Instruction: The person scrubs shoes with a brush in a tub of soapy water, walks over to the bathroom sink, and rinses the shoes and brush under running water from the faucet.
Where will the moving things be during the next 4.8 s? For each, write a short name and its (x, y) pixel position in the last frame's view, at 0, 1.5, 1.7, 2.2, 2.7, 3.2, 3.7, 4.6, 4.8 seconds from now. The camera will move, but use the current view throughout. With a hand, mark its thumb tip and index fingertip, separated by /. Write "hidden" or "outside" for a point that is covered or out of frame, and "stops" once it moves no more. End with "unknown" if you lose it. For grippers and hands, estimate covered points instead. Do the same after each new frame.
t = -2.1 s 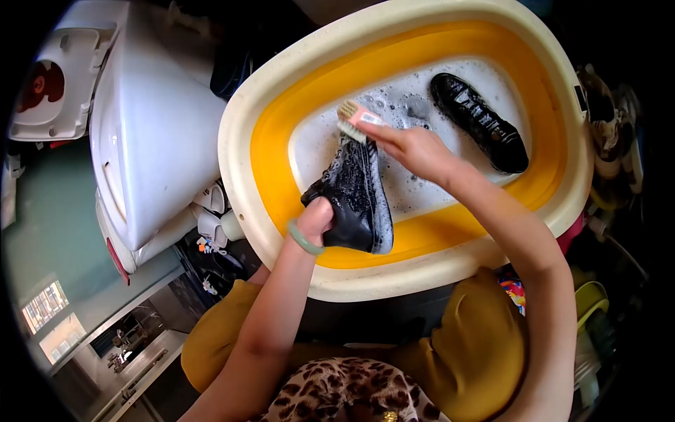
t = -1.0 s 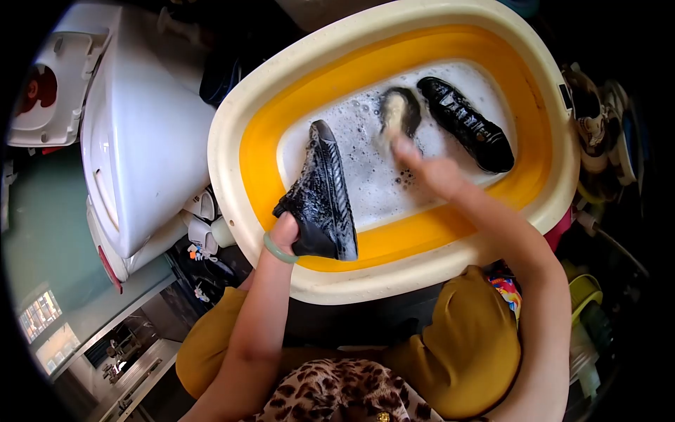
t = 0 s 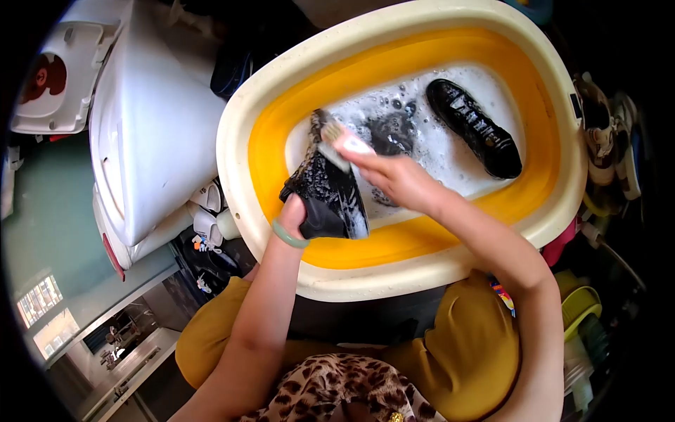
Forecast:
black high-top shoe: (325, 185) (344, 147) (347, 134) (331, 126) (340, 148) (320, 157) (335, 157) (341, 167) (336, 153)
pink scrubbing brush: (346, 145) (392, 177) (410, 136) (421, 141) (417, 127) (397, 141) (411, 129) (382, 136) (409, 131)
left hand: (310, 155)/(331, 147) (339, 129)/(356, 114) (330, 112)/(349, 96) (297, 115)/(314, 94) (297, 115)/(324, 106) (334, 130)/(343, 130) (354, 153)/(353, 172) (310, 135)/(327, 125) (299, 144)/(310, 129)
right hand: (361, 163)/(338, 144) (407, 198)/(387, 183) (418, 165)/(398, 142) (429, 153)/(415, 134) (425, 138)/(415, 115) (409, 162)/(396, 134) (415, 140)/(404, 122) (401, 170)/(379, 141) (403, 137)/(394, 114)

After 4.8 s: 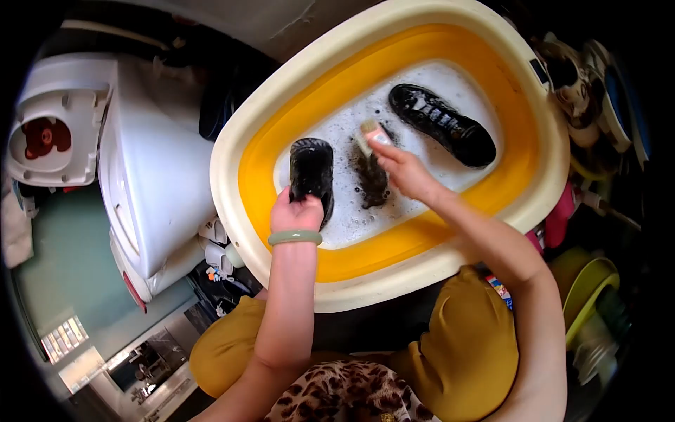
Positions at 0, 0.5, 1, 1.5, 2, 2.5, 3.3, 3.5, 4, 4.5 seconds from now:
black high-top shoe: (311, 172) (303, 168) (317, 170) (314, 184) (333, 186) (313, 196) (315, 198) (313, 217) (276, 271) (263, 320)
black high-top shoe: (443, 124) (443, 124) (443, 124) (443, 124) (443, 124) (443, 124) (443, 124) (441, 118) (458, 127) (466, 182)
pink scrubbing brush: (376, 138) (335, 142) (345, 131) (394, 151) (393, 145) (376, 141) (405, 193) (443, 157) (426, 139) (493, 96)
left hand: (277, 170)/(285, 156) (275, 165)/(279, 148) (277, 166)/(289, 153) (298, 171)/(308, 167) (329, 193)/(327, 193) (303, 184)/(308, 189) (302, 188)/(307, 191) (288, 200)/(291, 199) (240, 253)/(255, 244) (209, 305)/(226, 294)
right hand: (370, 146)/(359, 126) (348, 168)/(329, 142) (355, 152)/(334, 134) (406, 172)/(391, 148) (394, 155)/(391, 131) (386, 147)/(377, 123) (422, 178)/(415, 169) (466, 149)/(463, 146) (446, 129)/(446, 120) (484, 157)/(477, 117)

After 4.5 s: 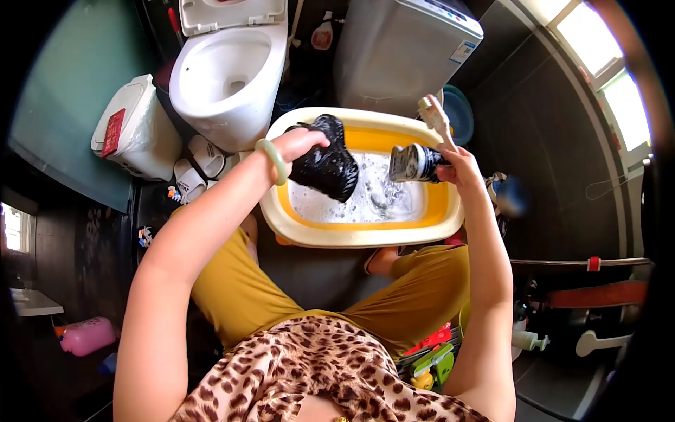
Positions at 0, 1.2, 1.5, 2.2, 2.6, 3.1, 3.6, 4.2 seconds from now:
black high-top shoe: (325, 161) (325, 179) (331, 180) (253, 65) (47, 173) (41, 294) hidden hidden
black high-top shoe: (417, 164) (367, 164) (372, 174) (446, 133) (537, 87) (517, 111) (499, 131) hidden
pink scrubbing brush: (438, 121) (376, 149) (385, 155) (444, 126) (519, 76) hidden hidden hidden
left hand: (318, 125)/(322, 133) (323, 182)/(314, 195) (328, 189)/(322, 197) (222, 88)/(206, 111) (25, 209)/(24, 232) unknown
right hand: (433, 131)/(431, 130) (377, 163)/(373, 164) (379, 176)/(377, 177) (453, 140)/(450, 145) (531, 91)/(530, 103) (553, 122)/(556, 134) (516, 157)/(518, 165) (464, 134)/(471, 141)

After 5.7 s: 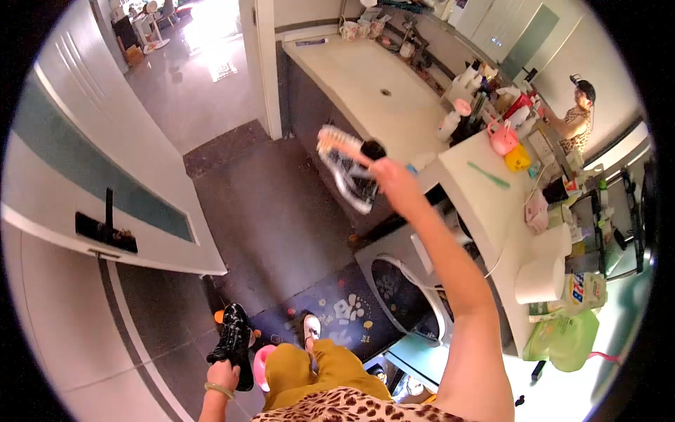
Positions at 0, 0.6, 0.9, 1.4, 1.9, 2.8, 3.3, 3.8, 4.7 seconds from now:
black high-top shoe: (233, 340) (201, 195) (218, 110) (303, 19) (358, 36) (360, 34) (360, 41) (367, 41) (352, 49)
black high-top shoe: (351, 177) (413, 83) (396, 82) (373, 87) (373, 79) stops
pink scrubbing brush: (344, 146) (403, 55) (390, 63) (374, 80) (406, 62) (432, 41) (432, 47) (437, 56) (376, 62)
left hand: (228, 350)/(219, 354) (193, 200)/(186, 206) (206, 117)/(198, 122) (288, 19)/(277, 21) (344, 31)/(340, 33) (363, 33)/(359, 36) (361, 36)/(358, 45) (370, 38)/(368, 42) (348, 44)/(352, 50)
right hand: (367, 156)/(367, 158) (413, 56)/(416, 56) (400, 62)/(404, 62) (384, 83)/(385, 86) (399, 64)/(398, 68) (420, 40)/(421, 43) (422, 46)/(424, 49) (426, 55)/(428, 58) (377, 59)/(377, 66)

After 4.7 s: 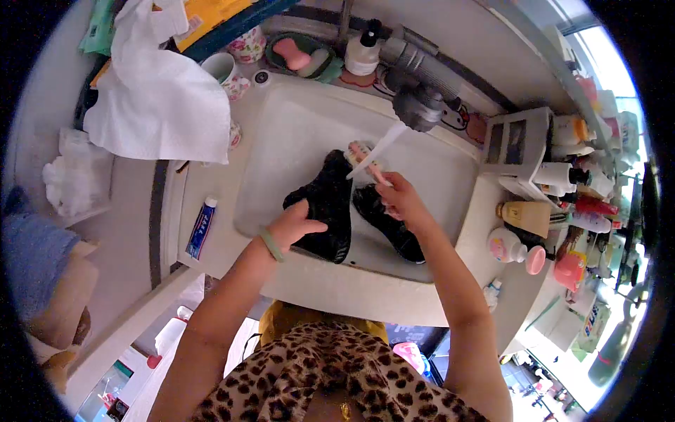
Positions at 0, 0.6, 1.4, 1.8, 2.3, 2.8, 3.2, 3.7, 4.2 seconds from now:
black high-top shoe: (327, 206) (326, 211) (324, 208) (321, 207) (320, 205) (322, 205) (326, 182) (305, 152) (300, 132)
pink scrubbing brush: (366, 161) (345, 163) (349, 157) (347, 190) (346, 195) (341, 207) (365, 154) (344, 143) (340, 153)
left hand: (316, 213)/(319, 191) (316, 208)/(320, 189) (311, 205)/(316, 182) (310, 207)/(317, 190) (310, 208)/(317, 188) (316, 207)/(318, 189) (328, 203)/(322, 180) (342, 172)/(331, 155) (328, 168)/(322, 155)
right hand: (371, 164)/(369, 161) (345, 166)/(347, 149) (349, 159)/(344, 141) (353, 198)/(344, 180) (353, 207)/(342, 186) (350, 219)/(339, 199) (365, 166)/(363, 147) (348, 155)/(346, 137) (337, 171)/(336, 154)

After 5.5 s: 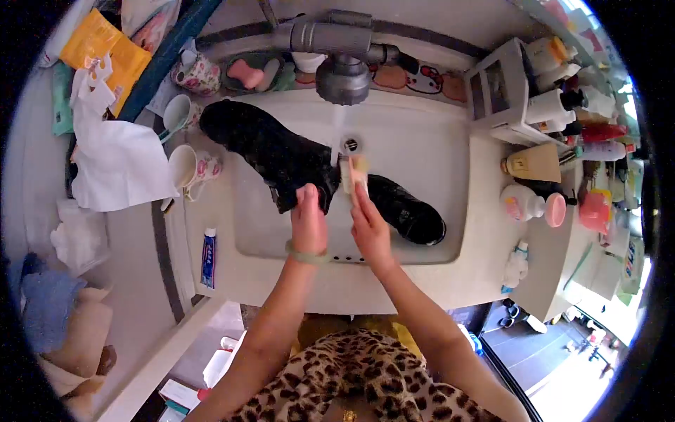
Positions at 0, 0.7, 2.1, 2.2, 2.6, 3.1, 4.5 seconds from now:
black high-top shoe: (274, 153) (267, 140) (275, 154) (288, 151) (315, 167) (322, 190) (333, 175)
pink scrubbing brush: (355, 177) (346, 172) (335, 168) (353, 184) (378, 154) (347, 159) (401, 125)
left hand: (296, 167)/(307, 175) (270, 146)/(296, 129) (295, 192)/(305, 181) (296, 189)/(299, 172) (302, 182)/(307, 171) (313, 204)/(307, 213) (300, 210)/(307, 187)
right hand: (342, 191)/(345, 168) (334, 192)/(340, 165) (339, 193)/(339, 163) (351, 198)/(350, 173) (378, 175)/(374, 150) (362, 185)/(350, 158) (375, 149)/(383, 144)

